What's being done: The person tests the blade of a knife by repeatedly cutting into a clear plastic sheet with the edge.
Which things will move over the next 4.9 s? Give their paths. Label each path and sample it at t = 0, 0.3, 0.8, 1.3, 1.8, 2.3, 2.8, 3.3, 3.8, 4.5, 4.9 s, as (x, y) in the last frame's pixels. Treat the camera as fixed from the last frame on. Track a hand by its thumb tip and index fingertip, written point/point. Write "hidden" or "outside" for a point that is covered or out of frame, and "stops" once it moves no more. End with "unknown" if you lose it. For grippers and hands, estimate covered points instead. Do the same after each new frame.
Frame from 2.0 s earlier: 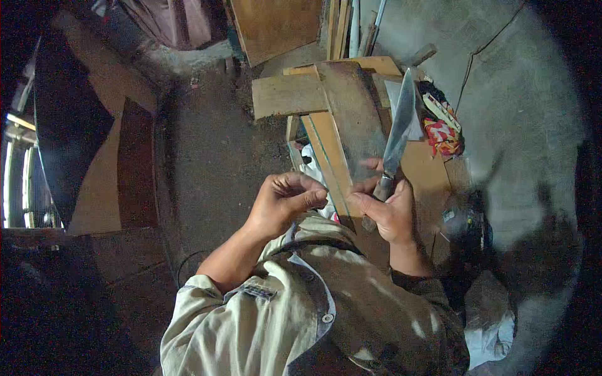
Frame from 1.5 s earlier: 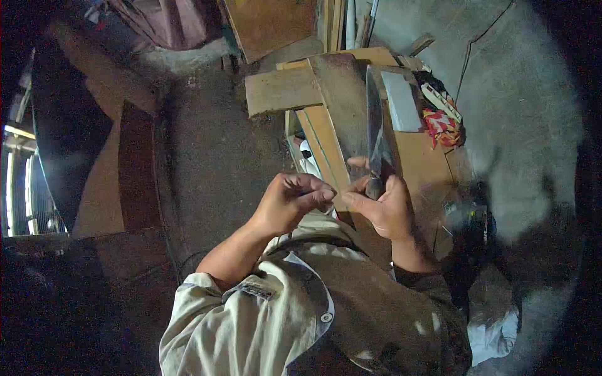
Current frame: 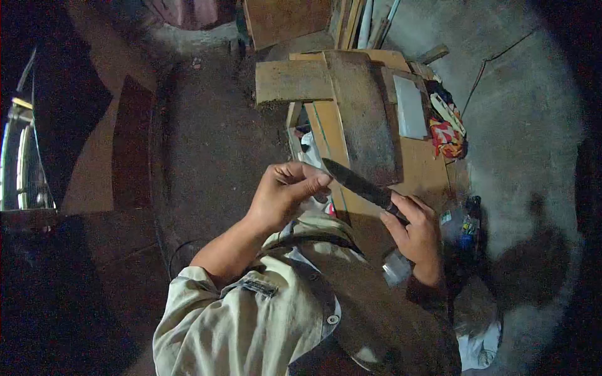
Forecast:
knife with dark handle: (371, 193) (359, 188) (419, 150) (384, 179) (392, 178) (386, 176) (385, 163) (373, 203) (377, 199) (384, 195) (380, 198)
clear plastic sheet: (325, 186) (348, 208) (348, 212) (349, 188) (353, 190) (353, 189) (323, 190) (295, 177) (292, 174) (304, 172) (314, 181)
left hand: (323, 178)/(325, 180) (342, 203)/(341, 204) (334, 207)/(336, 206) (337, 194)/(339, 195) (336, 190)/(338, 191) (340, 193)/(342, 197) (313, 176)/(314, 186) (288, 162)/(294, 172) (290, 162)/(296, 175) (298, 162)/(303, 177) (308, 170)/(313, 174)
right hand: (387, 212)/(392, 193) (379, 209)/(383, 188) (419, 181)/(423, 173) (353, 210)/(358, 207) (366, 201)/(365, 197) (362, 199)/(363, 197) (385, 198)/(384, 189) (385, 228)/(392, 215) (392, 221)/(398, 209) (401, 219)/(407, 208) (397, 220)/(402, 207)

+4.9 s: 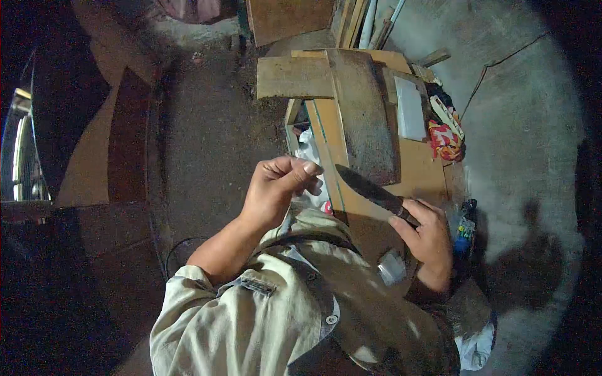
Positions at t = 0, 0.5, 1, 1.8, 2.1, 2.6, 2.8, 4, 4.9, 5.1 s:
knife with dark handle: (380, 196) (354, 190) (411, 155) (402, 149) (403, 148) (452, 233) (453, 233) (467, 236) (420, 170) (421, 174)
clear plastic sheet: (320, 177) (338, 210) (336, 220) (369, 168) stops
clear plastic sheet: hidden hidden hidden hidden hidden (447, 220) (447, 220) (451, 223) (362, 200) (360, 199)
left hand: (310, 166)/(315, 171) (338, 210)/(338, 208) (334, 207)/(335, 210) (346, 190)/(340, 179) (339, 191)/(337, 179) (345, 188)/(343, 179) (347, 189)/(344, 180) (346, 196)/(343, 188) (343, 194)/(346, 195) (339, 190)/(343, 193)
right hand: (397, 220)/(402, 207) (374, 212)/(379, 199) (404, 183)/(409, 177) (381, 163)/(382, 164) (388, 159)/(393, 159) (435, 235)/(437, 236) (433, 243)/(436, 245) (446, 238)/(450, 238) (383, 201)/(386, 189) (383, 200)/(386, 181)

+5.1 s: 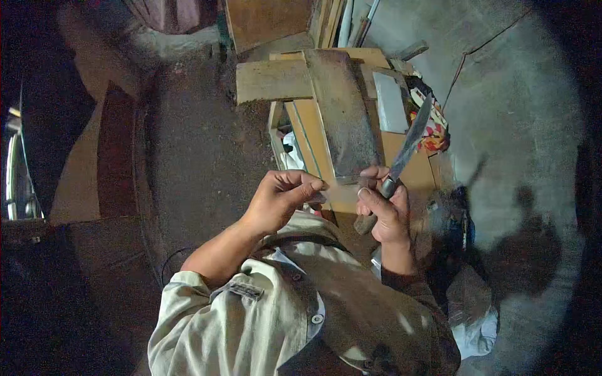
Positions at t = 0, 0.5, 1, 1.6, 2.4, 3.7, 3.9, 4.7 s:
knife with dark handle: (401, 162) (406, 163) (398, 163) (396, 159) (401, 152) (394, 152) (388, 146) (373, 156)
clear plastic sheet: (342, 193) (347, 193) (339, 189) (341, 179) (333, 175) (327, 175) (329, 179) (331, 185)
left hand: (319, 185)/(324, 188) (322, 195)/(327, 187) (320, 180)/(322, 183) (320, 181)/(322, 186) (306, 174)/(307, 183) (299, 165)/(302, 167) (305, 170)/(307, 171) (322, 189)/(321, 191)
right hand: (364, 191)/(366, 172) (370, 183)/(369, 180) (360, 194)/(361, 190) (362, 189)/(362, 184) (362, 173)/(365, 174) (354, 171)/(360, 172) (351, 177)/(356, 176) (344, 181)/(343, 177)

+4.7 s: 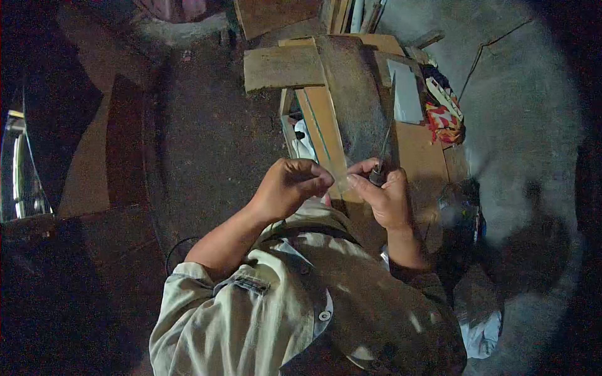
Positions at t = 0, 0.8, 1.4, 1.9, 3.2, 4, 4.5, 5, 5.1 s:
knife with dark handle: (384, 152) (381, 175) (377, 185) (349, 177) (389, 154) (405, 143) (404, 141) (401, 139) (395, 138)
clear plastic sheet: (340, 180) (315, 161) (315, 157) (333, 207) (336, 175) (336, 169) (329, 167) (327, 168) (330, 177)
left hand: (329, 185)/(329, 187) (313, 161)/(310, 171) (308, 156)/(311, 164) (333, 196)/(332, 200) (316, 162)/(317, 163) (307, 157)/(309, 155) (293, 157)/(297, 156) (293, 162)/(298, 164) (301, 168)/(304, 170)
right hand: (352, 178)/(352, 174) (386, 196)/(391, 191) (387, 205)/(400, 204) (365, 197)/(373, 187) (351, 185)/(355, 181) (366, 166)/(369, 164) (363, 165)/(367, 165) (360, 166)/(365, 163) (356, 169)/(361, 165)

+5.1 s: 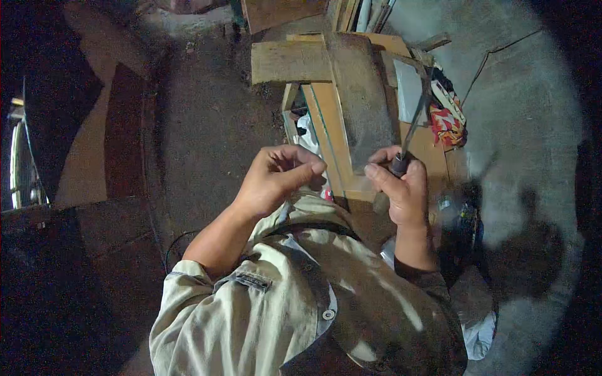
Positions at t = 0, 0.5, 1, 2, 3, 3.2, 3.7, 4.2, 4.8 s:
knife with dark handle: (410, 138) (400, 141) (416, 146) (389, 155) (385, 182) (379, 178) (383, 177) (382, 194) (386, 188)
clear plastic sheet: (345, 174) (346, 177) (350, 172) (347, 172) (331, 154) (337, 165) (334, 164) (322, 172) (320, 172)
left hand: (317, 164)/(319, 166) (327, 170)/(323, 174) (320, 163)/(322, 161) (335, 175)/(334, 178) (311, 146)/(313, 154) (322, 160)/(323, 164) (324, 164)/(325, 175) (318, 153)/(319, 161) (316, 153)/(319, 160)
right hand: (370, 166)/(375, 163) (367, 174)/(371, 167) (376, 170)/(381, 165) (364, 177)/(362, 176) (393, 206)/(404, 208) (390, 201)/(400, 202) (392, 200)/(401, 199) (394, 215)/(402, 212) (399, 209)/(410, 209)

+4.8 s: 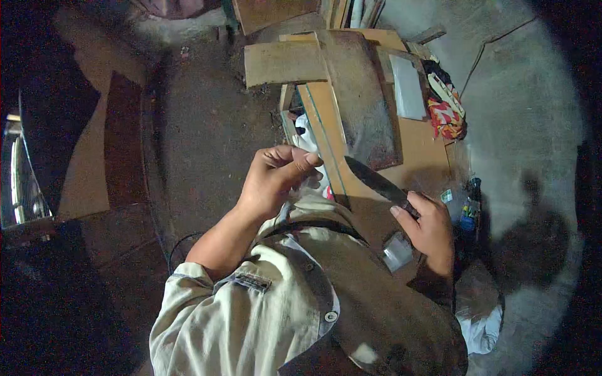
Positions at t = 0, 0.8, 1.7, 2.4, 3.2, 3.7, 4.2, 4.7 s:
knife with dark handle: (386, 188) (382, 183) (344, 152) (365, 124) (417, 127) (414, 125) (415, 124) (413, 132)
clear plastic sheet: (318, 176) (313, 160) (324, 179) (347, 172) (364, 142) (363, 138) stops
left hand: (313, 157)/(316, 164) (304, 145)/(307, 154) (323, 169)/(325, 174) (338, 183)/(340, 184) (338, 128)/(340, 130) (337, 123)/(338, 125) (338, 123)/(340, 122) (335, 117)/(338, 119)
right hand: (399, 209)/(410, 209) (395, 207)/(405, 204) (360, 175)/(371, 169) (356, 157)/(354, 150) (387, 142)/(389, 141) stops

